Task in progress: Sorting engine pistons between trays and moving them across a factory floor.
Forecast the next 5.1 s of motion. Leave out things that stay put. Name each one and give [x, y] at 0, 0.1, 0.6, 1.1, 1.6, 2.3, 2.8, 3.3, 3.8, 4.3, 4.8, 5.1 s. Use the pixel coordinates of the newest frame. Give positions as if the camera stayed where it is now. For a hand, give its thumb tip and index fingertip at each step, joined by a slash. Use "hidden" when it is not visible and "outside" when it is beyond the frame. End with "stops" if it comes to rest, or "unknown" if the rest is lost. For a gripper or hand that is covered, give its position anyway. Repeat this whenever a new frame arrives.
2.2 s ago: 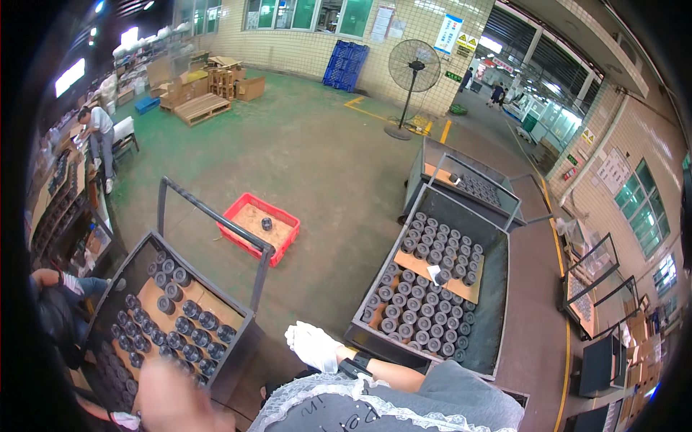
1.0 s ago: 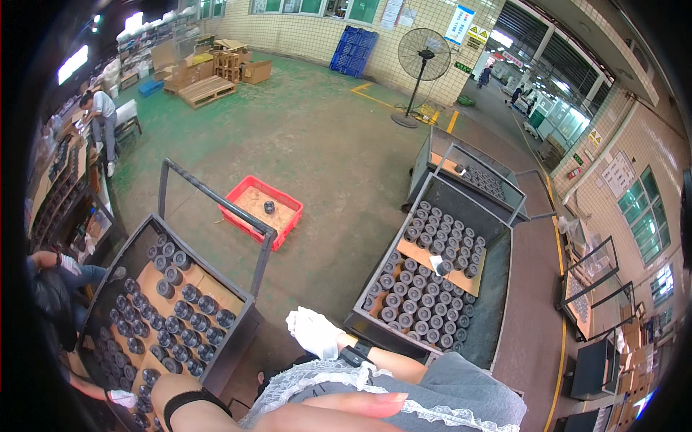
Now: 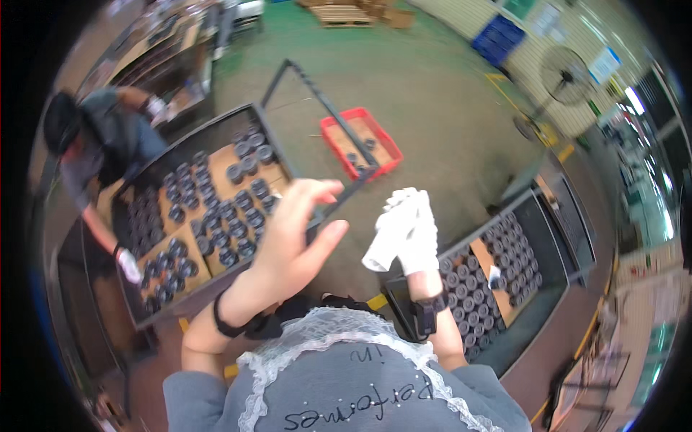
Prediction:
white work glove: [391, 235] [377, 237] [362, 230] [315, 247] [325, 248] [324, 242] [319, 235] [309, 239] [308, 262] hidden hidden hidden
left hand: [339, 237]/[336, 204] [333, 261]/[326, 244] [345, 238]/[350, 239] [350, 232]/[348, 241] [347, 231]/[350, 247] [336, 251]/[336, 242] [320, 226]/[327, 226] [313, 217]/[325, 209] [325, 262]/[321, 263] [319, 284]/[315, 281] [267, 301]/[265, 304] [265, 238]/[263, 241]
right hand: [416, 200]/[403, 201] [413, 194]/[395, 192] [386, 191]/[369, 190] [340, 247]/[346, 241] [341, 254]/[346, 253] [333, 249]/[347, 253] [316, 257]/[329, 261] [303, 276]/[310, 276] [308, 268]/[313, 262] [312, 267]/[318, 267] [370, 172]/[380, 159] [361, 165]/[373, 161]

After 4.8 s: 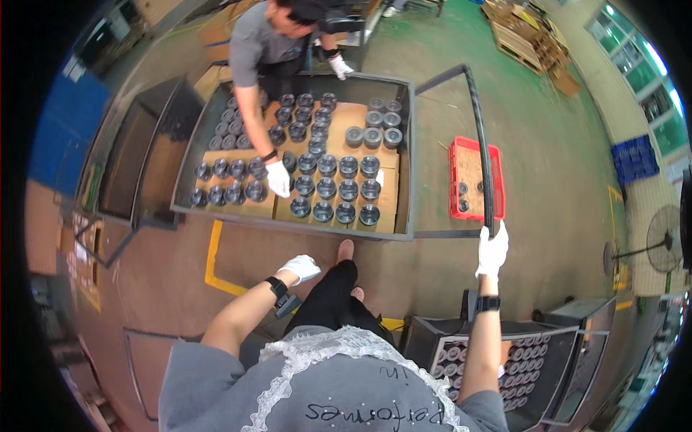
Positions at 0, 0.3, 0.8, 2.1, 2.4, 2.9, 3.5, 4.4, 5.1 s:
dark gray engine piston: [355, 136] [355, 136] [355, 135] [492, 224] [503, 267] [523, 268] [538, 280] [520, 278] [452, 217]
left hand: [317, 269]/[314, 268] [355, 215]/[351, 215] [353, 157]/[344, 135] [482, 245]/[498, 191] [494, 231]/[502, 246] [515, 236]/[521, 232] [519, 253]/[528, 235] [506, 245]/[525, 246] [443, 255]/[448, 229]
right hand: [484, 227]/[500, 221] [479, 212]/[491, 215] [484, 225]/[493, 228] [497, 222]/[484, 213] [508, 263]/[502, 254] [528, 290]/[509, 266] [549, 293]/[532, 260] [486, 279]/[541, 277] [476, 215]/[458, 199]

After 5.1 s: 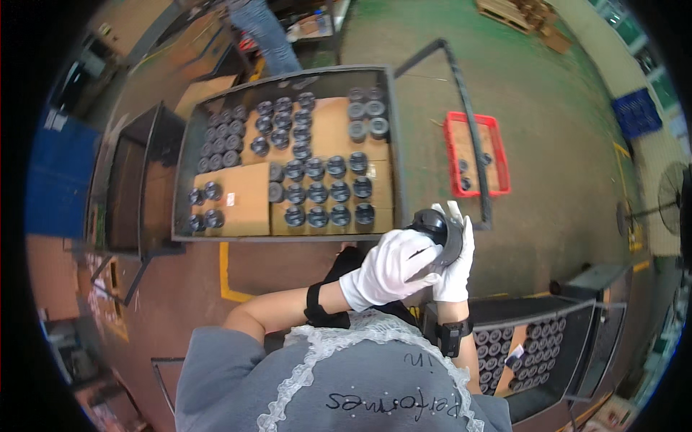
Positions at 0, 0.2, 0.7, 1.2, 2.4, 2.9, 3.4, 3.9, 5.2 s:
dark gray engine piston: [435, 238] [386, 201] [318, 139] [321, 151] stops
dark gray engine piston: [358, 131] [358, 131] [358, 131] [358, 131] [360, 121] [439, 229] [474, 279] [519, 310] [506, 311]
left hand: [432, 273]/[435, 247] [381, 221]/[379, 211] [325, 150]/[324, 151] [323, 163]/[325, 164] [370, 134]/[363, 129] [439, 248]/[425, 185] [467, 235]/[475, 241] [513, 284]/[525, 276] [486, 310]/[515, 270]
right hand: [468, 221]/[447, 203] [415, 194]/[402, 189] [491, 183]/[510, 179] [482, 185]/[501, 190] [464, 174]/[490, 172] [460, 215]/[441, 209] [505, 269]/[486, 255] [521, 306]/[499, 284] [534, 281]/[514, 245]

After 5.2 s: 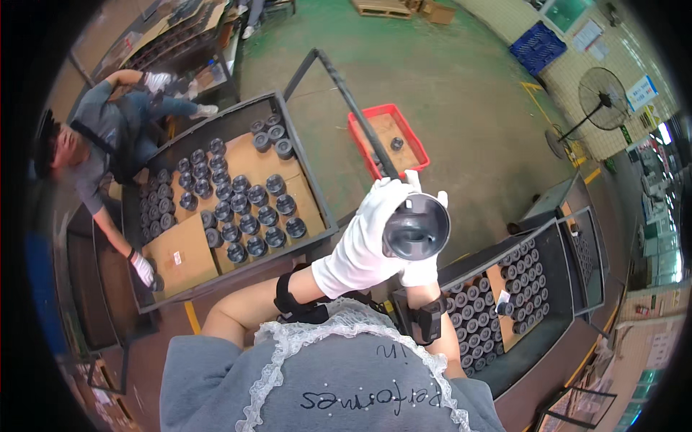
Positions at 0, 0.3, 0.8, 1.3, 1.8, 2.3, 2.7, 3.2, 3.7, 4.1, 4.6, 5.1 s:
dark gray engine piston: [415, 227] [342, 167] [263, 175] stops
dark gray engine piston: [284, 148] [284, 148] [284, 148] [284, 148] [284, 153] [296, 133] [389, 174] [431, 213] [444, 212] [442, 201] [416, 217] [427, 224]
left hand: [407, 243]/[401, 186] [355, 202]/[343, 182] [273, 182]/[273, 184] [268, 181]/[263, 175] [294, 159]/[278, 154] [305, 154]/[286, 130] [391, 203]/[377, 144] [412, 177]/[426, 186] [424, 171]/[444, 177] [408, 198]/[421, 172] [398, 199]/[427, 189] [416, 248]/[403, 186]
right hand: [446, 201]/[409, 178] [378, 150]/[357, 147] [386, 144]/[399, 138] [398, 154]/[407, 160] [393, 153]/[400, 158] [348, 152]/[370, 134] [396, 186]/[416, 164] [447, 223]/[454, 202] [457, 218]/[413, 210] [449, 213]/[461, 195] [377, 236]/[469, 215] [455, 211]/[425, 188]

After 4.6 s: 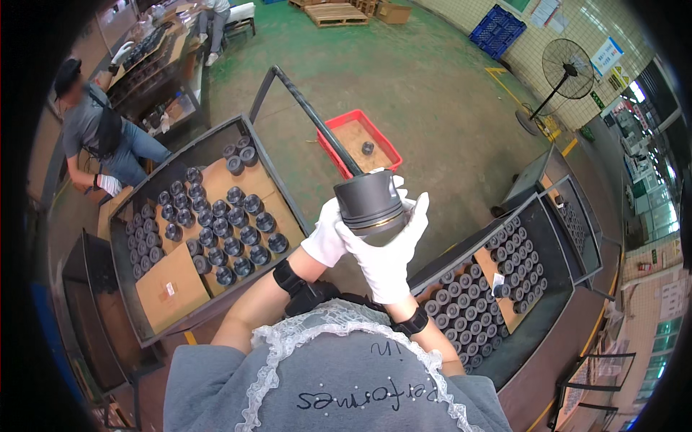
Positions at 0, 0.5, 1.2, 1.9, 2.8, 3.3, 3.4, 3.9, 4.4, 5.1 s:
dark gray engine piston: [371, 205] [385, 212] [274, 187] [251, 187] stops
dark gray engine piston: [235, 165] [235, 165] [235, 165] [235, 165] [233, 168] [286, 172] [302, 177] [384, 219] [372, 192] [393, 175]
left hand: [355, 193]/[384, 179] [381, 238]/[355, 179] [287, 208]/[281, 197] [258, 198]/[260, 198] [241, 169]/[223, 162] [269, 164]/[289, 169] [285, 164]/[310, 167] [350, 189]/[371, 202] [360, 184]/[367, 174] [354, 173]/[370, 156]
right hand: [340, 232]/[426, 196] [417, 197]/[384, 179] [309, 177]/[319, 164] [355, 151]/[364, 159] [356, 153]/[363, 157] [327, 162]/[322, 151] [325, 182]/[320, 170] [408, 209]/[397, 209] [402, 205]/[373, 201] [416, 191]/[420, 173]

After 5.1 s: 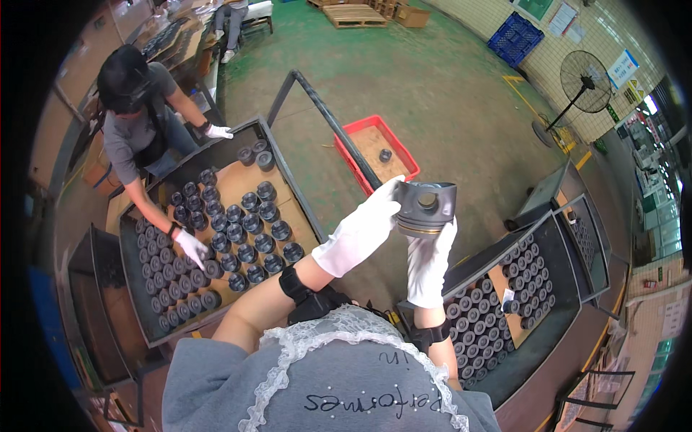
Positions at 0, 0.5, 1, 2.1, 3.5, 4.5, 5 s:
dark gray engine piston: [426, 210] [394, 217] [403, 238] [226, 195] stops
dark gray engine piston: [265, 161] [265, 161] [265, 161] [265, 161] [264, 164] [411, 229] [422, 209]
left hand: [385, 204]/[400, 183] [382, 196]/[415, 191] [392, 254]/[386, 202] [233, 203]/[235, 204] [271, 174]/[250, 155] [387, 184]/[402, 205] [403, 178]/[418, 186]
right hand: [446, 225]/[449, 202] [364, 245]/[443, 212] [435, 210]/[403, 191] [371, 163]/[383, 162] [351, 159]/[366, 152] [432, 237]/[439, 212] [423, 219]/[395, 206]

